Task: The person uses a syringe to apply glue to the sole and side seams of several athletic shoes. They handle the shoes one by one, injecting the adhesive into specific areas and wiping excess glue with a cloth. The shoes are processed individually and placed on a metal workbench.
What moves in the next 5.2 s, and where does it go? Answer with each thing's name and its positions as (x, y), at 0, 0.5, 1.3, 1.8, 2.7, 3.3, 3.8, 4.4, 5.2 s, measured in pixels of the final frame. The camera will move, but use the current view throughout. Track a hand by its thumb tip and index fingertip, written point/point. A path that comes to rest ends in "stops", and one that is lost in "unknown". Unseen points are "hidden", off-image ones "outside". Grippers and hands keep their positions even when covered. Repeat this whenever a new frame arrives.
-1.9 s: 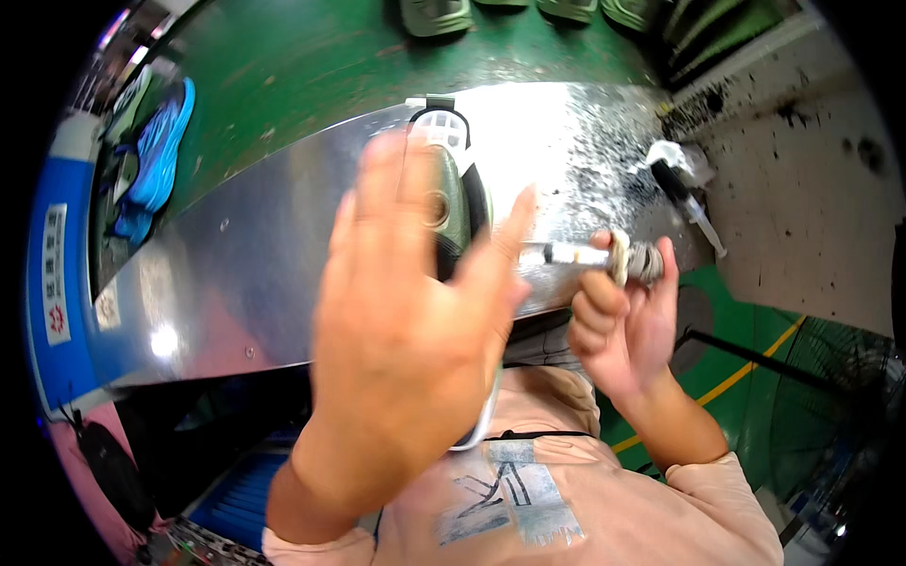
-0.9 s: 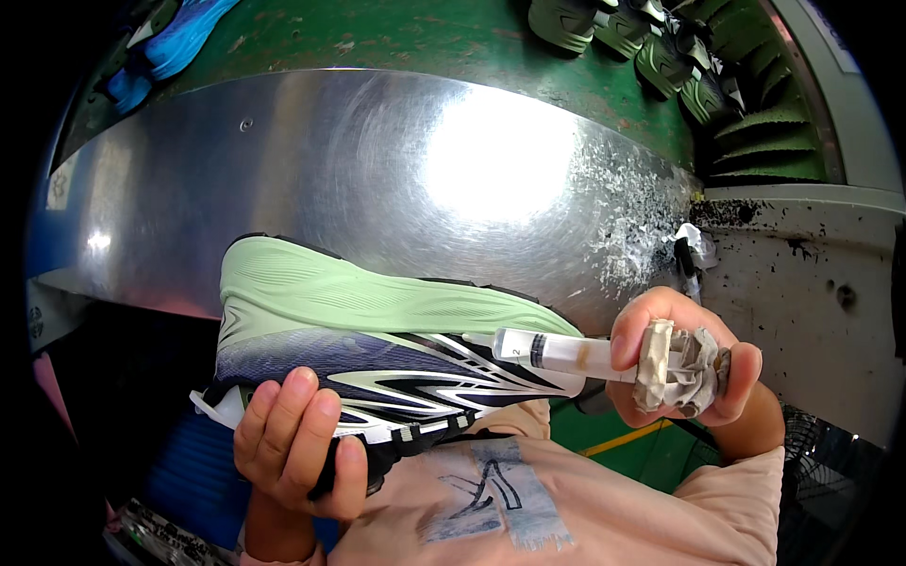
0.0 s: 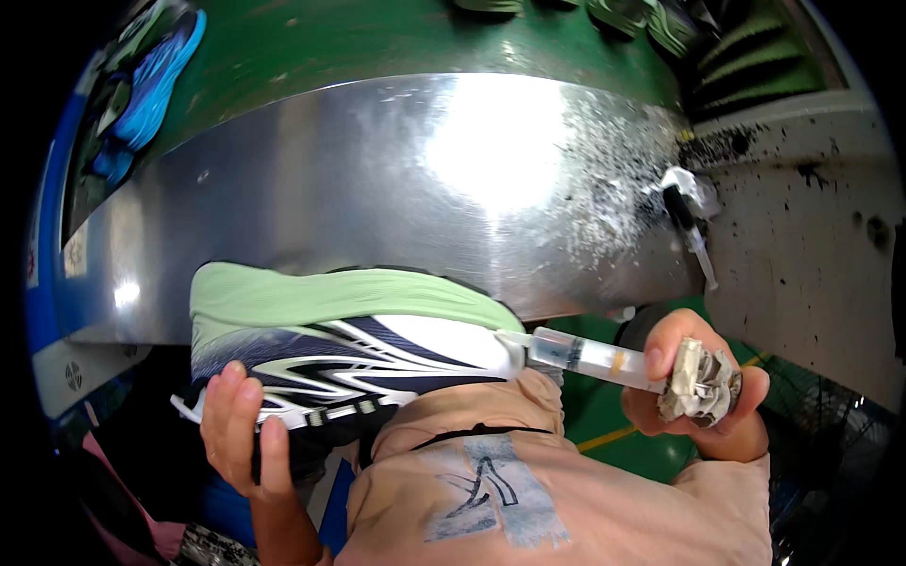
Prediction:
navy and white sneaker with green sole: (340, 354) (344, 343) (368, 295) (347, 250) (319, 352) (311, 352) (317, 348) (312, 353) (296, 343)
clear syringe with tape-wrapped plunger: (620, 365) (633, 371) (587, 362) (551, 366) (375, 205) (351, 233) (453, 138) (496, 320) (619, 222)
left hand: (280, 421)/(270, 418) (310, 405)/(247, 393) (287, 359)/(236, 267) (280, 279)/(253, 148) (267, 408)/(264, 406) (273, 412)/(271, 413) (271, 414)/(267, 416) (282, 424)/(282, 426) (256, 387)/(246, 369)
right hand: (789, 384)/(615, 364) (770, 393)/(605, 369) (676, 476)/(581, 377) (609, 498)/(550, 396) (384, 279)/(352, 173) (389, 278)/(356, 208) (418, 238)/(430, 112) (766, 153)/(480, 303) (819, 106)/(616, 200)

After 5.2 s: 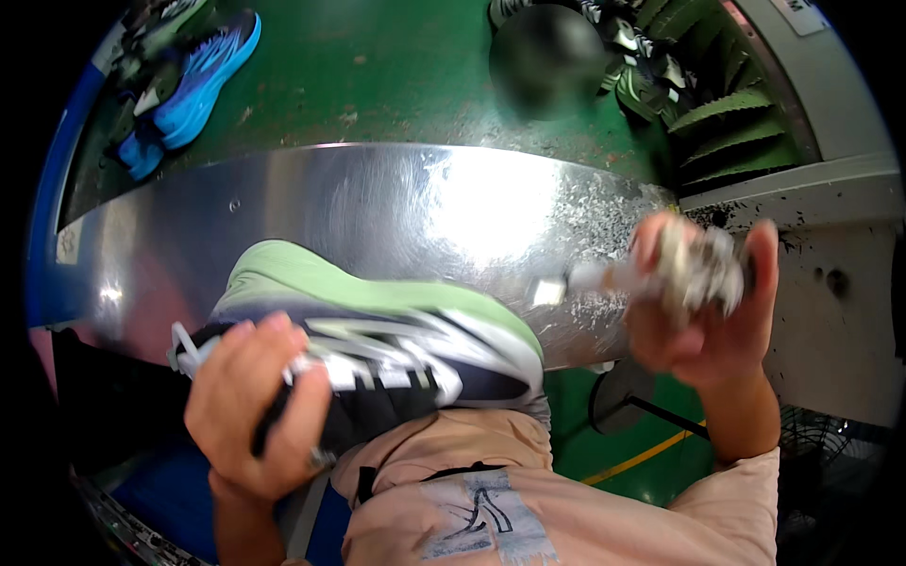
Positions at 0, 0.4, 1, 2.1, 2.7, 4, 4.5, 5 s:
navy and white sneaker with green sole: (368, 351) (306, 286) (420, 340) (391, 330) (401, 335) (393, 336) (421, 73) (482, 32)
clear syringe with tape-wrapped plunger: (637, 277) (633, 295) (628, 289) (405, 204) (612, 292) (544, 317) (619, 294) (607, 303)
left hand: (310, 389)/(326, 367) (214, 370)/(245, 218) (461, 429)/(483, 418) (469, 442)/(486, 430) (465, 444)/(484, 432) (469, 457)/(487, 444) (417, 89)/(475, 62) (219, 72)/(186, 46)
right hand: (773, 201)/(637, 263) (637, 317)/(623, 280) (627, 310)/(625, 268) (383, 251)/(389, 183) (735, 271)/(607, 271) (739, 269)/(552, 285) (611, 336)/(620, 279) (573, 355)/(598, 301)

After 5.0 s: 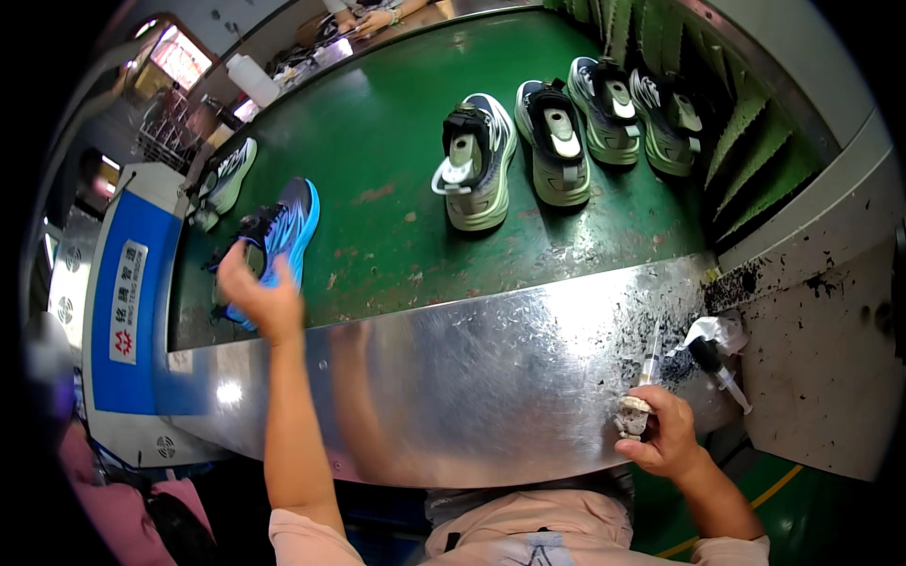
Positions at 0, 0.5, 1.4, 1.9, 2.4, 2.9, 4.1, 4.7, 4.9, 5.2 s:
clear syringe with tape-wrapped plunger: (640, 396) (633, 398) (593, 450) (627, 448) (387, 442) (566, 340) (282, 427) (353, 441) (381, 456) (408, 472)
blue and black sneaker with cyan sole: (283, 238) (301, 292) (399, 408) (413, 463) (401, 466) (403, 462) (410, 458) (397, 454) (395, 456) (385, 457)
left hand: (278, 258)/(241, 245) (237, 324)/(231, 299) (408, 536)/(350, 467) (411, 508)/(418, 492) (440, 541)/(446, 532) (444, 547)/(449, 535) (436, 547)/(441, 530) (429, 548)/(435, 529) stops
right hand: (610, 450)/(631, 396) (606, 439)/(627, 384) (579, 500)/(589, 448) (617, 479)/(628, 429) (362, 466)/(368, 425) (560, 365)/(567, 329) (207, 365)/(289, 411) (296, 456)/(347, 434) (360, 492)/(385, 450) (438, 527)/(416, 465)

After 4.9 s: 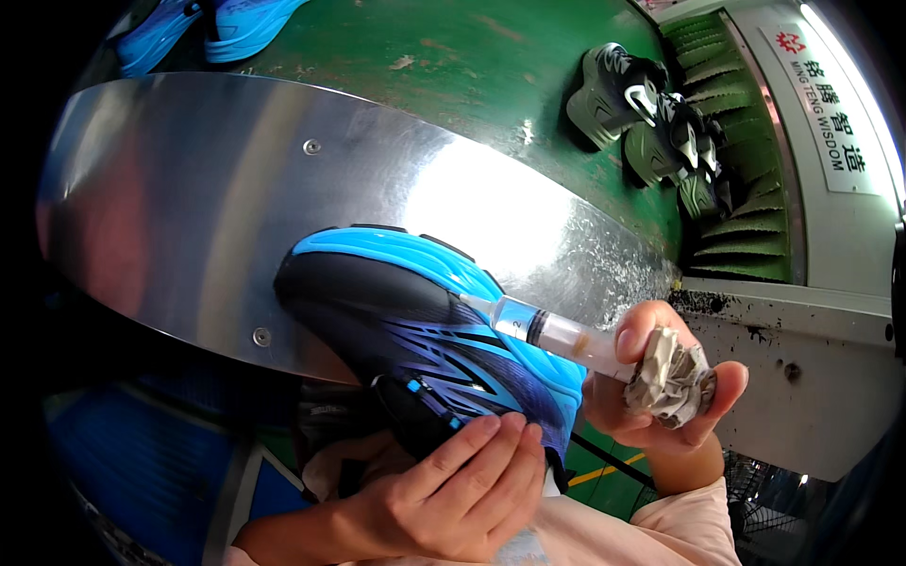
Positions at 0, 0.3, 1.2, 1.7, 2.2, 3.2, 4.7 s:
clear syringe with tape-wrapped plunger: (592, 348) (592, 374) (608, 416) (612, 417) (628, 383) (627, 399) (650, 426)
blue and black sneaker with cyan sole: (436, 344) (424, 344) (451, 361) (485, 372) (550, 331) (601, 380) (446, 411)
left hand: (517, 482)/(527, 459) (507, 478)/(524, 460) (486, 467)/(506, 458) (494, 455)/(507, 439) (538, 379)/(599, 304) (628, 360)/(642, 301) (404, 472)/(417, 491)
right hand: (782, 370)/(594, 340) (755, 402)/(595, 365) (720, 434)/(609, 413) (702, 431)/(603, 416) (675, 401)/(601, 378) (665, 409)/(629, 390) (741, 432)/(634, 419)

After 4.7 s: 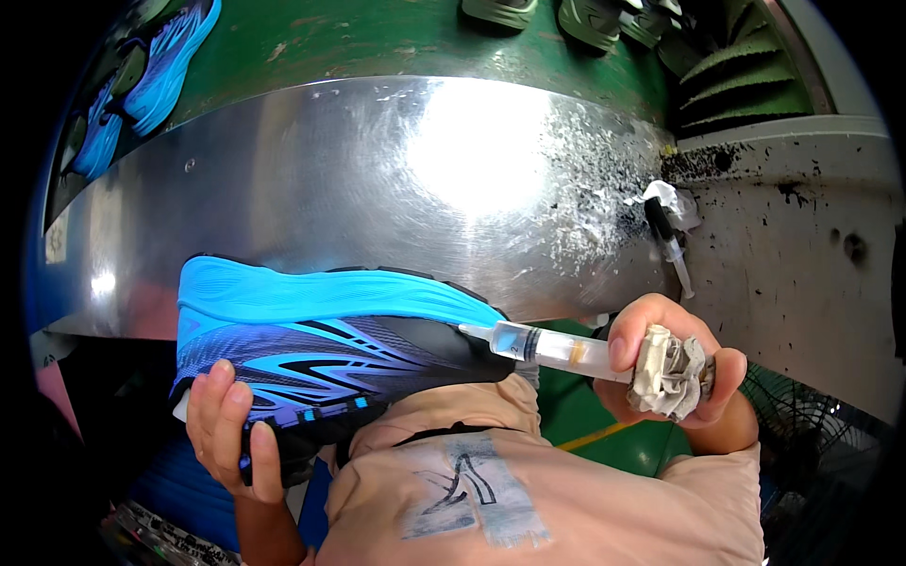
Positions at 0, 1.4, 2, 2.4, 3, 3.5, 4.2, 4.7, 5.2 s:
clear syringe with tape-wrapped plunger: (587, 355) (649, 219) (607, 234) (600, 228) (572, 241) (581, 241) (623, 278) (583, 255) (606, 285)
blue and black sneaker with cyan sole: (326, 351) (302, 250) (286, 311) (293, 296) (287, 305) (273, 284) (346, 308) (335, 312) (328, 314)
left hand: (278, 414)/(258, 425) (217, 330)/(236, 164) (272, 392)/(228, 337) (276, 381)/(236, 293) (258, 377)/(229, 313) (256, 382)/(163, 265) (316, 380)/(261, 292) (306, 389)/(250, 285) (300, 390)/(244, 287)
right hand: (774, 362)/(577, 343) (695, 264)/(634, 191) (605, 282)/(600, 215) (575, 282)/(588, 217) (551, 295)/(565, 228) (553, 307)/(567, 243) (702, 302)/(584, 261) (647, 246)/(515, 265) (646, 387)/(515, 330)

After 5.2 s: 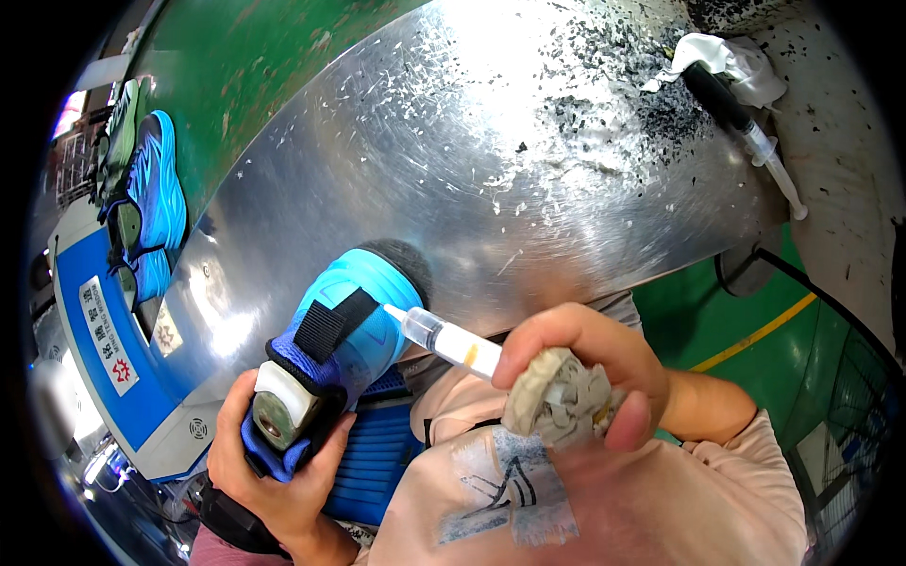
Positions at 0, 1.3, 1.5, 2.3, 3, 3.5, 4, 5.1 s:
clear syringe with tape-wrapped plunger: (484, 359) (526, 238) stops
blue and black sneaker with cyan sole: (335, 354) (252, 377) (263, 336) (296, 375) (302, 376) (304, 376) (297, 375) (272, 322)
syringe filled with black liquid: (746, 130) (706, 157) (757, 274) (677, 265) (475, 439) (404, 476) (410, 495) (396, 405)
left hand: (335, 418)/(247, 374) (277, 456)/(181, 309) (233, 368)/(193, 285) (305, 432)/(240, 425) (303, 435)/(241, 429) (303, 437)/(241, 430) (295, 436)/(231, 427) (228, 389)/(177, 317)
right hand: (646, 459)/(484, 355) (739, 224)/(737, 184) (770, 290)/(774, 262) (693, 480)/(676, 198) unknown

